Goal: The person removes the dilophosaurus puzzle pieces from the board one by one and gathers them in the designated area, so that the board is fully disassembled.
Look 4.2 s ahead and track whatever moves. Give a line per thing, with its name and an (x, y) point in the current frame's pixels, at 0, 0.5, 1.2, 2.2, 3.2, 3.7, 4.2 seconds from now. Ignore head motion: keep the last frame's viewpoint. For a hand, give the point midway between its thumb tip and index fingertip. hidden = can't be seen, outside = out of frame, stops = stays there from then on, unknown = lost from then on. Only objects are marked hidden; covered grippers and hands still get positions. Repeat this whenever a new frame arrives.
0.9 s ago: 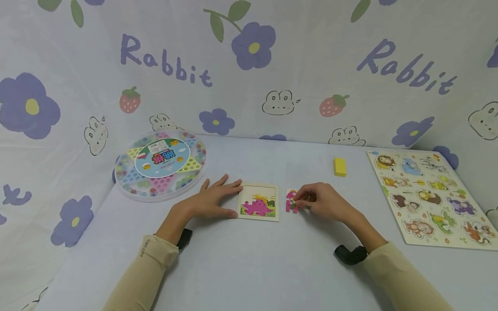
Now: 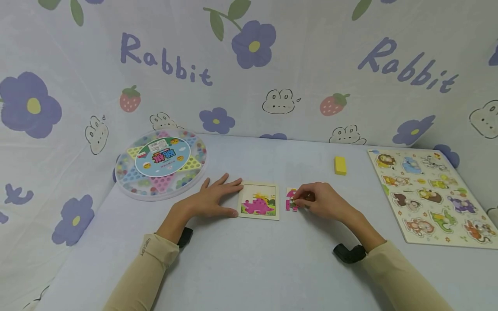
right hand: (295, 199) (295, 198) (272, 193) (265, 192) stops

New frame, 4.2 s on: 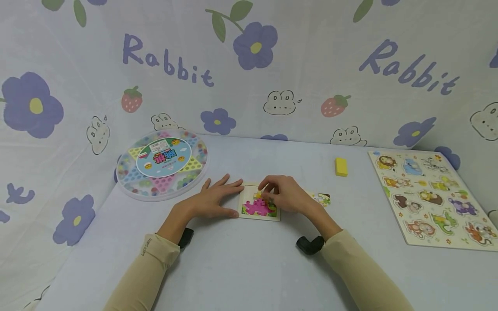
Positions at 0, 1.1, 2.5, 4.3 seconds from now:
pink and yellow puzzle piece: (259, 199) (285, 204) (308, 210) (307, 210)
right hand: (264, 190) (288, 192) (309, 200) (302, 197)

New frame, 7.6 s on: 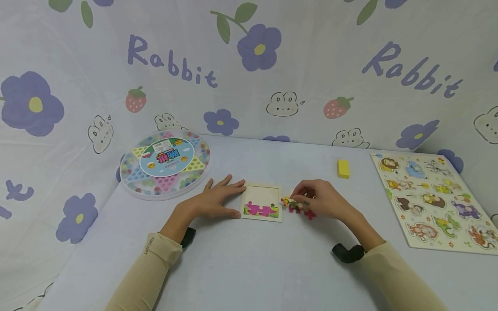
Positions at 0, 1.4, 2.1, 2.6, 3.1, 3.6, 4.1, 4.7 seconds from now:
green and yellow puzzle piece: (289, 202) (326, 213) (326, 213) (326, 213) (326, 213) hidden hidden (327, 212)
right hand: (294, 195) (325, 205) (325, 205) (325, 205) (326, 205) (305, 200) (270, 198) (258, 202)

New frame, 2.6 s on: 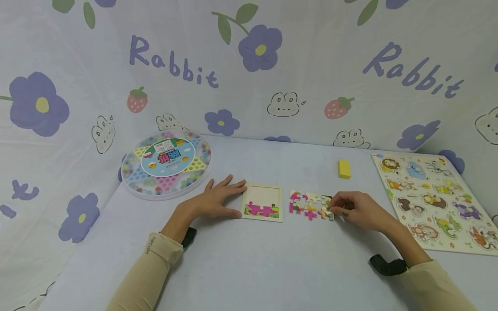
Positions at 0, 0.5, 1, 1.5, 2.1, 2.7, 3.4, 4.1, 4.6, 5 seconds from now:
right hand: (326, 205) (327, 205) (306, 200) (270, 198) (259, 202) (260, 201) (258, 201) (257, 201) (256, 198) (260, 197)

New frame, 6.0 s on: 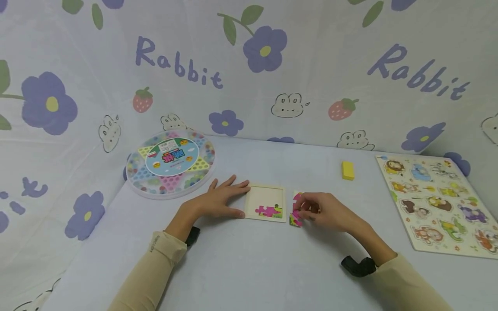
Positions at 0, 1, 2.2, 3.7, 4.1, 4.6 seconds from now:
right hand: (297, 208) (299, 212) (275, 206) (274, 206) stops

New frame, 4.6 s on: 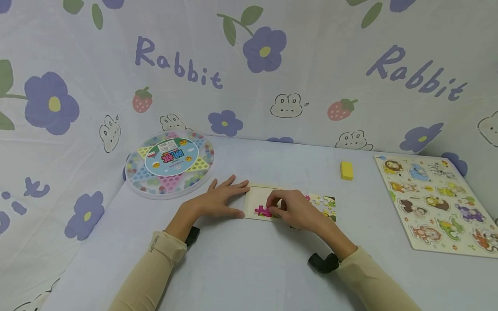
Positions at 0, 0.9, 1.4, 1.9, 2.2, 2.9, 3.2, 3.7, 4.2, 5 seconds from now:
magenta dinosaur body puzzle piece: (264, 211) (278, 212) (306, 221) (311, 227) stops
right hand: (271, 205) (286, 208) (309, 214) (316, 219) (314, 218) (314, 218) (315, 218) (301, 212) (283, 204) (279, 203)

